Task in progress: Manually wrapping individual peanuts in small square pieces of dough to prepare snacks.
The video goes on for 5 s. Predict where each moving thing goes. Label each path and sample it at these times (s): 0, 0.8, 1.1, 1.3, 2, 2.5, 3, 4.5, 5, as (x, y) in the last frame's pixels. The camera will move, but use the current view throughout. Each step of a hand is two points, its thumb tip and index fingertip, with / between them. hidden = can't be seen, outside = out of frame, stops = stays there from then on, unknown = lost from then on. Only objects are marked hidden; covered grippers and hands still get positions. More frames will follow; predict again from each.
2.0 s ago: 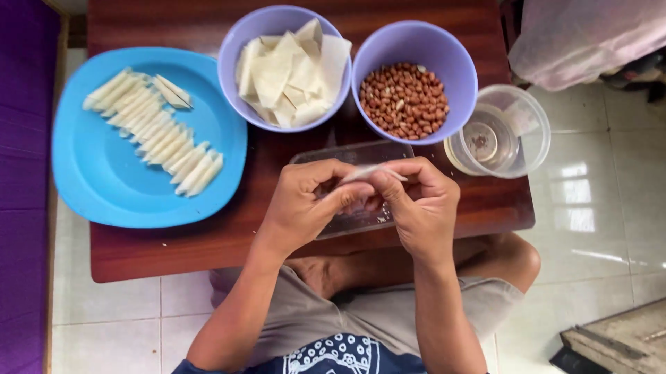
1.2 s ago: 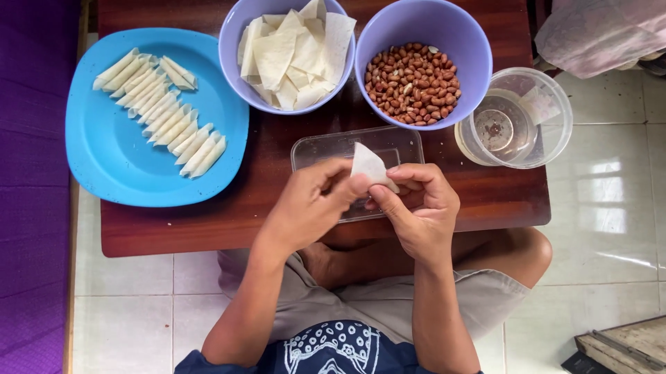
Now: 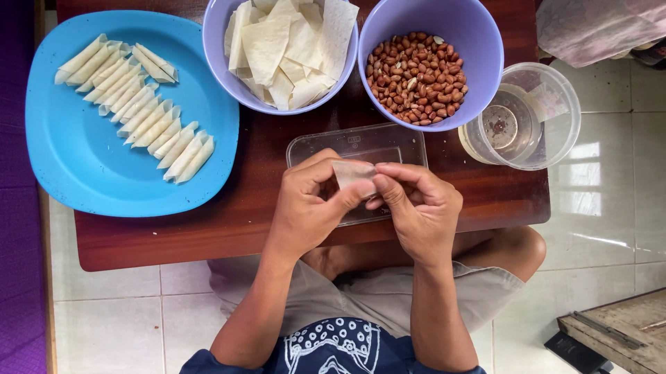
thin white dough wrapper: (354, 176) (358, 184) (358, 179) (360, 177) (373, 184) (374, 187) (374, 187) (353, 189) (351, 171)
left hand: (376, 186)/(371, 187) (348, 157)/(361, 175) (339, 153)/(354, 173) (342, 158)/(360, 171) (371, 186)/(374, 169) (373, 186)/(377, 178) (374, 185)/(374, 176) (318, 201)/(316, 194) (323, 198)/(327, 186)
right hand: (376, 177)/(380, 169) (371, 179)/(376, 155) (382, 175)/(383, 155) (370, 183)/(377, 158) (390, 183)/(400, 173) (389, 183)/(409, 153) (398, 174)/(409, 161) (357, 178)/(359, 154) (358, 183)/(352, 177)

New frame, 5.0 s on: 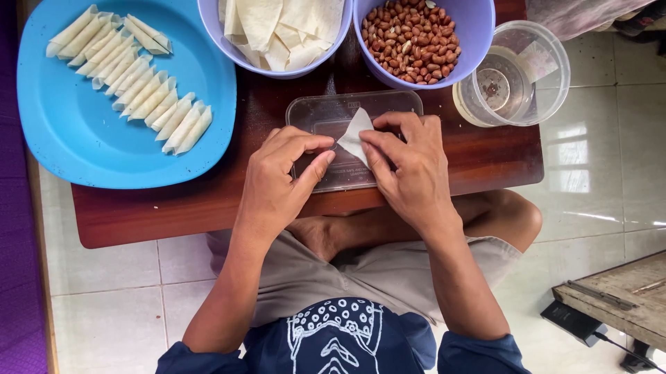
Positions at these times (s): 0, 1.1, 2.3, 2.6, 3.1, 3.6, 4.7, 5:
left hand: (333, 155)/(336, 142) (379, 23)/(386, 15) (390, 24)/(409, 8) (393, 24)/(415, 5) (377, 20)/outside (371, 20)/outside (367, 139)/(370, 129) (349, 158)/(349, 152)
right hand: (367, 141)/(359, 136) (431, 21)/outside (450, 29)/(440, 16) (431, 42)/(421, 31) outside (448, 14)/(437, 4) (375, 158)/(367, 149) (366, 160)/(359, 148)

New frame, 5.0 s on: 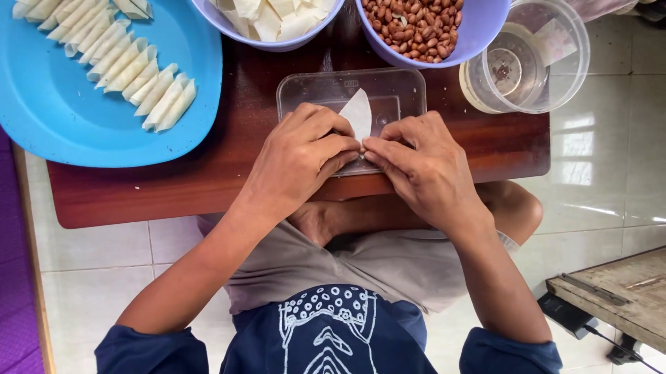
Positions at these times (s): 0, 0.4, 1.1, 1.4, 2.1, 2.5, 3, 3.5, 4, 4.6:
thin white dough wrapper: (357, 117) (357, 118) (347, 109) (348, 108) (347, 109) (346, 107) (345, 105) stops
left hand: (354, 153)/(354, 147) (352, 151)/(354, 146) (348, 138)/(344, 136) (348, 139)/(344, 137) (347, 140)/(344, 137) (345, 142)/(343, 139) (338, 143)/(337, 136) (336, 138)/(334, 134) (335, 136)/(331, 132) (332, 134)/(330, 131)
right hand: (372, 155)/(365, 142) (367, 154)/(365, 148) (363, 148)/(357, 128) (361, 145)/(356, 134) (362, 140)/(366, 128) (359, 141)/(356, 133) (354, 130)/(353, 127) (352, 136)/(346, 128) (348, 130)/(344, 124) (348, 130)/(343, 122)

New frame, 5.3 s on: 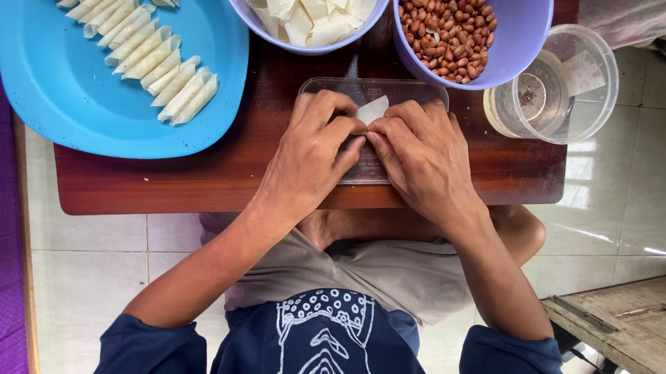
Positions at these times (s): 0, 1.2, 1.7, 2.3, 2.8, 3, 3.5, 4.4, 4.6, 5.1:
thin white dough wrapper: (371, 111) (377, 115) (380, 117) (377, 114) (376, 112) (375, 112) (372, 111) (363, 116) (369, 112) (399, 141)
left hand: (358, 143)/(361, 133) (363, 139)/(362, 130) (363, 138)/(362, 132) (366, 136)/(364, 128) (365, 131)/(360, 126) (364, 131)/(363, 120) (362, 127)/(360, 121) (362, 126)/(362, 112) (363, 116)/(363, 102) (384, 155)/(395, 128)
right hand: (372, 132)/(374, 128) (377, 134)/(378, 126) (379, 139)/(381, 130) (381, 135)/(378, 125) (378, 132)/(378, 119) (378, 129)/(379, 120) (379, 125)/(375, 114) (378, 118)/(375, 108) (378, 111)/(379, 107) (401, 150)/(391, 154)

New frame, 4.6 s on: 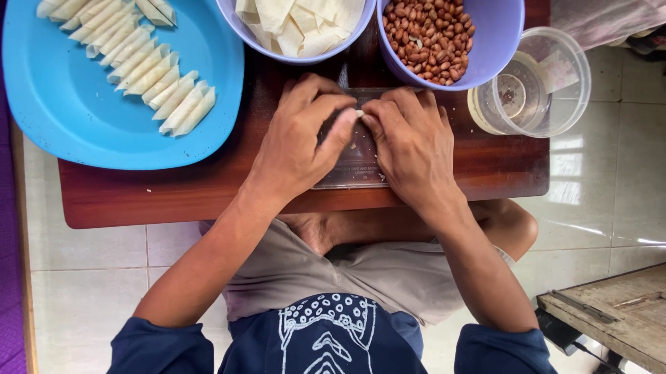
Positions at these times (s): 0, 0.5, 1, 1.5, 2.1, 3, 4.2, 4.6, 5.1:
thin white dough wrapper: (359, 113) (388, 137) (373, 146) (370, 160) (360, 170) (293, 140) outside outside outside
left hand: (354, 117)/(353, 104) (374, 150)/(383, 125) (373, 159)/(373, 148) (371, 176)/(388, 149) (360, 189)/(373, 163) (288, 157)/(288, 141) outside outside outside
right hand: (367, 113)/(368, 109) (391, 146)/(381, 150) (387, 150)/(377, 158) (380, 166)/(376, 172) (377, 176)/(369, 183) (298, 159)/(287, 144) outside outside outside

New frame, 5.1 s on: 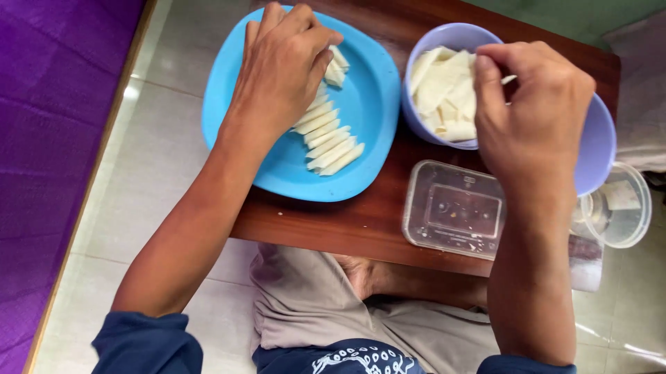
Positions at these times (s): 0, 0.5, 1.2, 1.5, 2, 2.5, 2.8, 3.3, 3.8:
thin white dough wrapper: hidden hidden hidden hidden (444, 91) (514, 67) (506, 60) (506, 118) (528, 203)
wide white dough wrapper: (496, 99) (496, 99) (504, 68) (490, 93) (481, 103) (472, 113) stops
left hand: (325, 51)/(337, 39) (520, 7)/(511, 13) (467, 55)/(486, 41) (474, 40)/(491, 34) (475, 37)/(492, 27) (508, 63)/(505, 59) (519, 47)/(494, 52) (531, 83)/(493, 100) (510, 198)/(514, 191)
right hand: (484, 60)/(484, 47) (447, 126)/(448, 71) (510, 80)/(505, 62) (528, 110)/(518, 86) (456, 100)/(454, 90) (529, 80)/(512, 80) (508, 93)/(516, 65) (529, 118)/(517, 100) (555, 210)/(551, 194)

